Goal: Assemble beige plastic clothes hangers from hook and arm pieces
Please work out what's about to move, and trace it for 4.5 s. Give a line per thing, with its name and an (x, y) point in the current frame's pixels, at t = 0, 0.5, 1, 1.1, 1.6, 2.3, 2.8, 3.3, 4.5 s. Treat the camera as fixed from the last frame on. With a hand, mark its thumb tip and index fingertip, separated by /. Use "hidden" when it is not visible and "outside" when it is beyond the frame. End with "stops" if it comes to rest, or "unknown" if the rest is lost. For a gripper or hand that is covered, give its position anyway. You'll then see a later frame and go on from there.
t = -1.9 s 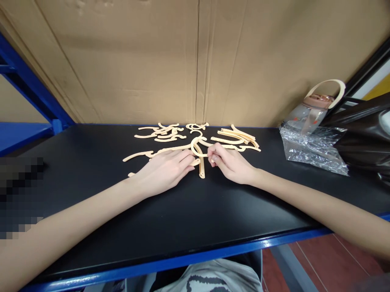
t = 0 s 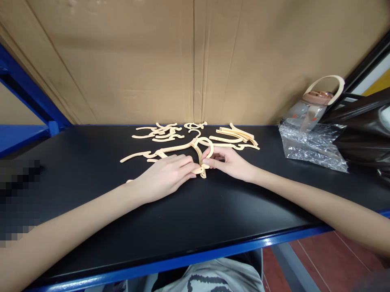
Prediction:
beige plastic hanger hook: (207, 149) (206, 151) (206, 151) (207, 152) (205, 155) (206, 157) stops
beige hanger arm piece: (195, 171) (193, 171) (192, 171) (191, 173) (190, 175) (192, 178) (190, 178) (190, 179) (193, 179)
left hand: (195, 174)/(197, 172) (194, 173)/(191, 174) (193, 173)/(191, 174) (195, 175)/(191, 176) (194, 177)/(188, 177) (195, 180)/(188, 182) (194, 181)/(191, 181) (195, 182)/(193, 182) (195, 181)/(198, 176)
right hand: (202, 162)/(203, 163) (201, 165)/(201, 167) (201, 165)/(201, 167) (202, 164)/(202, 165) (203, 171)/(204, 166) (203, 172)/(207, 168) stops

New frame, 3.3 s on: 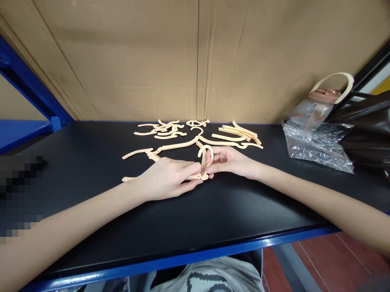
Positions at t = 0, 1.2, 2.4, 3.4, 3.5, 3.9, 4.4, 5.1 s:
left hand: (198, 180)/(196, 180) (198, 179)/(201, 174) (199, 180)/(200, 175) (198, 181)/(201, 176) (197, 181)/(201, 175) (196, 182)/(200, 176) stops

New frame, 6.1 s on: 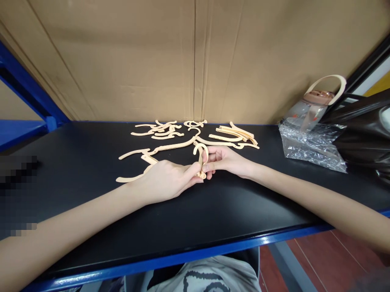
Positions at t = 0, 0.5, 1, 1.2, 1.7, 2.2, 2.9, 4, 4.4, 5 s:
right hand: (200, 170)/(204, 165) (200, 170)/(204, 165) (200, 167)/(206, 163) (200, 167)/(204, 163) (200, 169)/(205, 164) (198, 169)/(204, 165) (199, 168)/(200, 161) (204, 158)/(206, 157) (202, 161)/(206, 159) (201, 165)/(204, 161)

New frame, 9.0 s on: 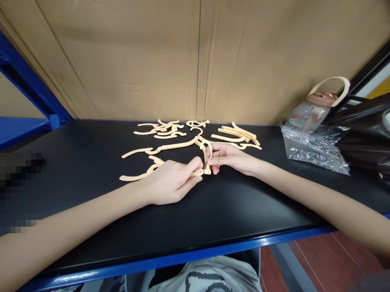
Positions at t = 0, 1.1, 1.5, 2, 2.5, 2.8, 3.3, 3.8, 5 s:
beige plastic hanger hook: (209, 151) (209, 149) (207, 149) (206, 149) (207, 149) (207, 148) (208, 149) (207, 148) (211, 143)
beige hanger arm piece: (196, 173) (194, 171) (195, 170) (198, 170) (199, 169) (199, 169) (200, 170) (199, 169) (191, 166)
left hand: (199, 176)/(195, 178) (201, 173)/(192, 175) (202, 172)/(192, 175) (200, 172)/(193, 176) (202, 172)/(195, 175) (202, 172)/(196, 174) (202, 172)/(195, 173) (202, 171)/(198, 169) (202, 170)/(196, 168)
right hand: (206, 163)/(211, 159) (205, 160)/(207, 156) (203, 161)/(207, 159) (203, 162)/(207, 159) (204, 160)/(210, 158) (202, 160)/(210, 159) (202, 161)/(210, 159) (201, 161)/(208, 159) (207, 151)/(207, 145)

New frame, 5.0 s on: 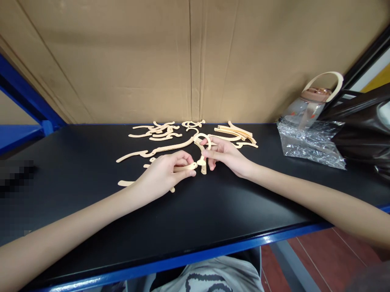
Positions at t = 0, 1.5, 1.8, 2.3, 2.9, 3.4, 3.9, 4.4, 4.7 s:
beige plastic hanger hook: (205, 144) (202, 150) (202, 150) (202, 151) (202, 149) (203, 149) (200, 154) (198, 158) (199, 160)
beige slotted hanger arm piece: (204, 157) (203, 164) (204, 165) (204, 166) (206, 164) hidden hidden hidden hidden
left hand: (197, 171)/(191, 170) (198, 173)/(196, 170) (199, 174)/(195, 173) (197, 176)/(195, 177) (196, 173)/(196, 177) (194, 169)/(198, 166) (189, 163)/(190, 161) (193, 169)/(188, 169) (194, 170)/(190, 173)
right hand: (201, 152)/(201, 146) (196, 160)/(204, 156) (196, 162)/(204, 157) (196, 165)/(204, 158) (197, 162)/(204, 156) (198, 157)/(198, 137) (199, 159)/(197, 158) (200, 163)/(196, 161) (202, 166)/(194, 158)

